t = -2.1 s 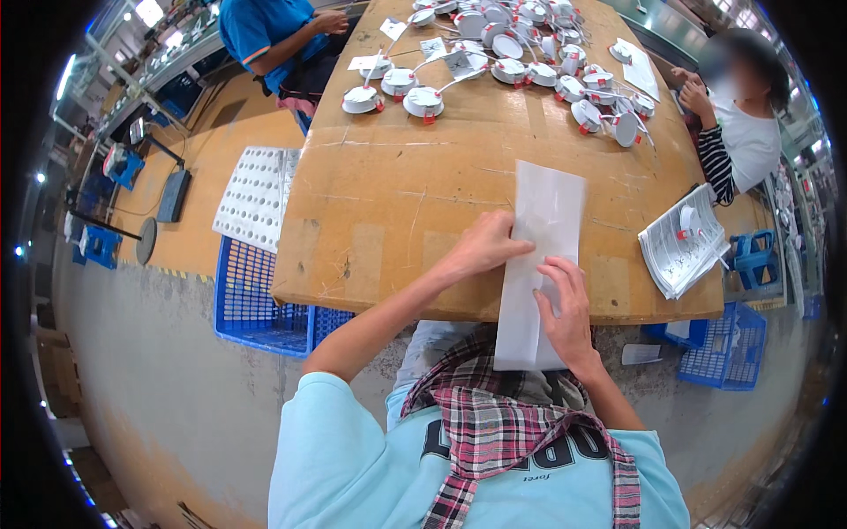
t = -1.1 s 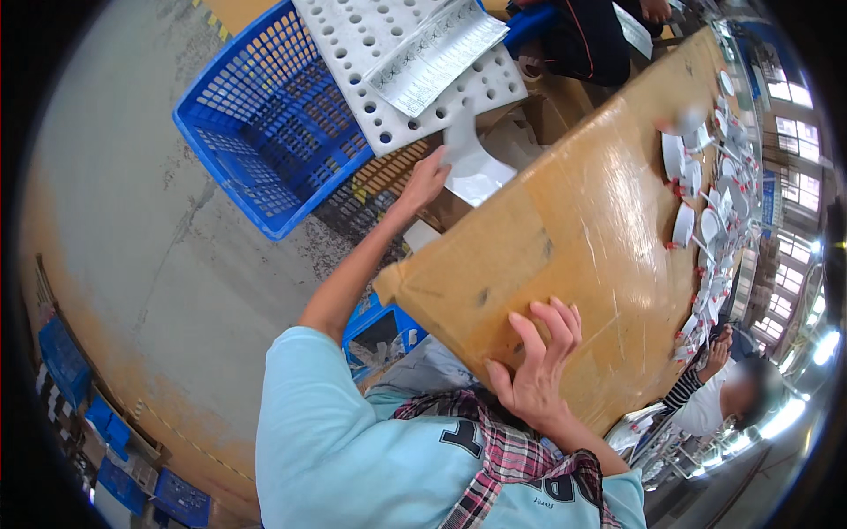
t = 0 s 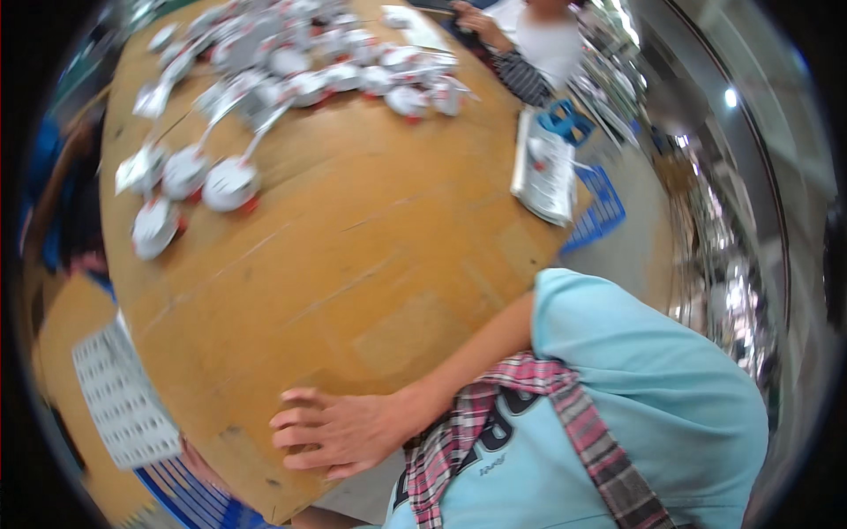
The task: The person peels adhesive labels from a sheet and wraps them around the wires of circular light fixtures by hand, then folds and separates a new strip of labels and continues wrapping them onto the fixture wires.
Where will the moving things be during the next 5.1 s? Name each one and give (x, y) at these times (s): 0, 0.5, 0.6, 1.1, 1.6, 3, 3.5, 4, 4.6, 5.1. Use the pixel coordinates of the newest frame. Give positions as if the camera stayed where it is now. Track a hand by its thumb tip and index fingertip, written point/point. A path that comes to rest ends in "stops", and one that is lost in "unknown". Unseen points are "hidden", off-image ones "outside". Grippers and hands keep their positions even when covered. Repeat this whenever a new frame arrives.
silver printed label sheet: (544, 168) (544, 168) (544, 168) (542, 178) (522, 147) (482, 300) (480, 282) (483, 286) (475, 290) (464, 303)
left hand: (207, 442)/(207, 424) (139, 440)/(113, 394) (340, 236)/(321, 207) (500, 182)/(483, 166) (441, 125)/(436, 122) (383, 394)/(407, 356) (379, 352)/(369, 353) (375, 360)/(356, 349) (381, 368)/(381, 351) (388, 365)/(386, 355)
right hand: (331, 478)/(292, 462) (442, 289)/(433, 283) (492, 181)/(485, 173) (517, 160)/(516, 136) (525, 158)/(528, 140) (529, 261)/(522, 256) (508, 249)/(516, 250) (510, 254)/(518, 255) (512, 254)/(523, 255) (512, 253)/(526, 254)

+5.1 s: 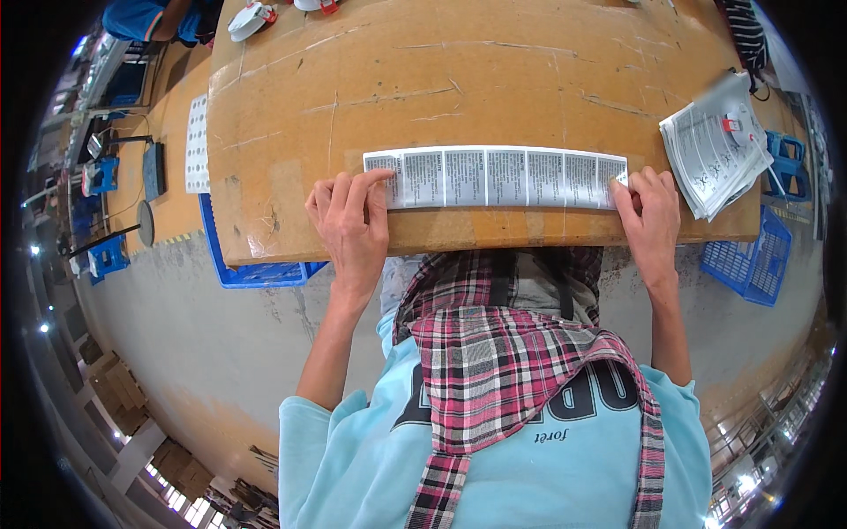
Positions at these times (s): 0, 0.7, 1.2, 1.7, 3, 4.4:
silver printed label sheet: (492, 179) (496, 174) (507, 162) (513, 159) (498, 163) (489, 158)
left hand: (380, 186)/(385, 175) (373, 189)/(385, 168) (374, 185)/(421, 173) (404, 207)/(447, 184) unknown
right hand: (617, 186)/(633, 203) (614, 181)/(629, 196) (587, 170)/(597, 176) (600, 171)/(611, 182) (551, 208)/(532, 171) (536, 231)/(530, 184)

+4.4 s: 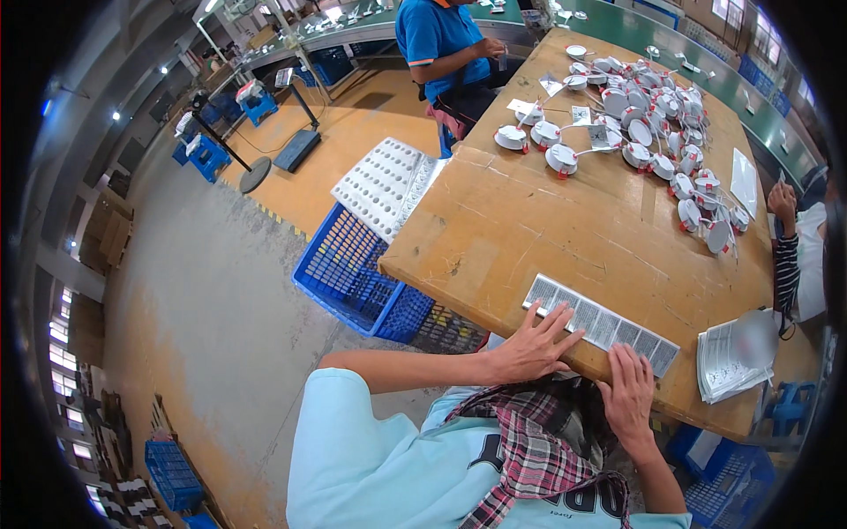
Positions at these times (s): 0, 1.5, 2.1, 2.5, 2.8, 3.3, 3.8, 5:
silver printed label sheet: (600, 325) (627, 333) (678, 315) (660, 310) (646, 324) (648, 324) (638, 327) (638, 327)
left hand: (565, 369)/(582, 329) (605, 318)/(613, 313) (585, 236)/(584, 243) (657, 296)/(661, 299) (642, 292)/(643, 296) (657, 232)/(649, 202) (707, 205)/(697, 181) (675, 196)/(658, 183)
right hand: (600, 387)/(615, 351) (651, 355)/(655, 350) (699, 360)/(696, 357) (679, 360)/(681, 359) (676, 358)/(677, 355) (655, 320)/(661, 310) (653, 316)/(656, 306) (655, 317)/(654, 312)

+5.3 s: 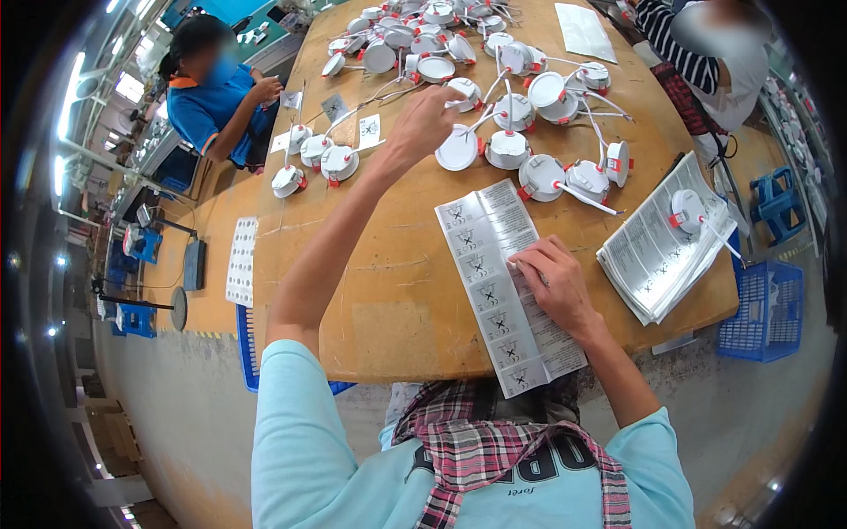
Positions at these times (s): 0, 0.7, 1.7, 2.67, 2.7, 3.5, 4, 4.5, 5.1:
silver printed label sheet: (510, 288) (510, 288) (510, 288) (510, 288) (510, 288) (521, 314) (526, 328) stops
round white light fixture with red clips: (457, 148) (410, 160) (418, 292) (385, 290) stops
left hand: (463, 110)/(463, 101) (416, 167)/(409, 140) (422, 306)/(432, 258) (416, 297)/(395, 255) (424, 302)/(402, 256) (480, 249)/(485, 251) stops
right hand: (524, 266)/(520, 259) (518, 211)/(527, 190) (409, 213)/(396, 224) (493, 231)/(488, 218) (500, 240)/(495, 227) (517, 263)/(511, 251) (492, 251)/(489, 243) stops

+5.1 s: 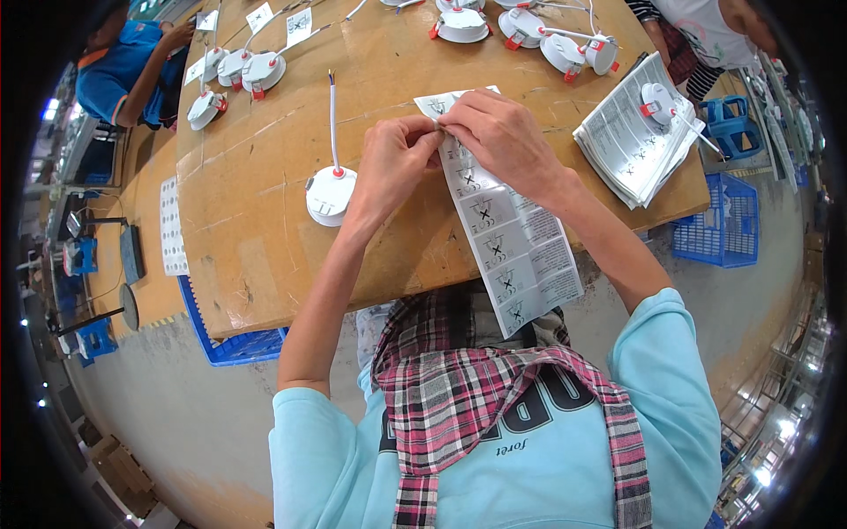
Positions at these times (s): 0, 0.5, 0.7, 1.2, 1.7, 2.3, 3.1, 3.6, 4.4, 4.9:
silver printed label sheet: (503, 216) (505, 217) (503, 212) (500, 192) (501, 201) stops
single silver adhesive label: (450, 103) (455, 105) (469, 103) (624, 16) (483, 93) (432, 124) (371, 133) (342, 176) (354, 145) (358, 142)
round white light fixture with red clips: (332, 196) (332, 196) (332, 196) (332, 196) (332, 196) (332, 196) (364, 215) stops
left hand: (439, 133)/(444, 138) (448, 133)/(454, 135) (444, 132)/(452, 135) (431, 126)/(415, 111) (446, 80)/(479, 95) (403, 124)/(412, 117) (361, 169)/(362, 159) (261, 157)/(299, 130) (335, 144)/(337, 149) (336, 142)/(337, 147)
right hand: (455, 129)/(452, 123) (462, 122)/(462, 116) (469, 109)/(462, 102) (632, 23)/(623, 17) (473, 121)/(472, 113) (459, 109)/(467, 88) (389, 117)/(393, 119) (353, 158)/(362, 153) (371, 129)/(376, 122) (376, 125)/(376, 119)

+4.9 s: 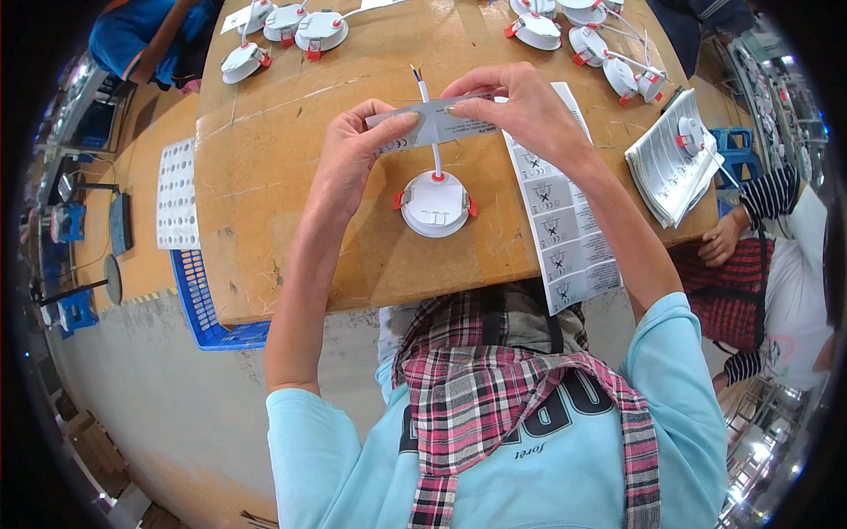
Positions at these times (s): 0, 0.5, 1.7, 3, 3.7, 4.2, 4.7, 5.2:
single silver adhesive label: (433, 123) (438, 125) (449, 104) (447, 129) (450, 124) (453, 116) (450, 112) (448, 110)
round white light fixture with red clips: (434, 204) (434, 204) (448, 187) (445, 207) (452, 202) (452, 199) stops
left hand: (408, 119)/(404, 125) (416, 120)/(409, 124) (465, 202)/(437, 160) (461, 108)/(486, 82) (455, 111)/(470, 105) (440, 101)/(446, 98) (435, 96)/(439, 98) (429, 98)/(434, 96)
right hand: (458, 109)/(452, 103) (462, 114)/(455, 105) (454, 93)/(468, 101) (458, 120)/(471, 110) (475, 118)/(480, 103) (475, 107)/(481, 105) (474, 105)/(479, 99) (470, 114)/(476, 96)

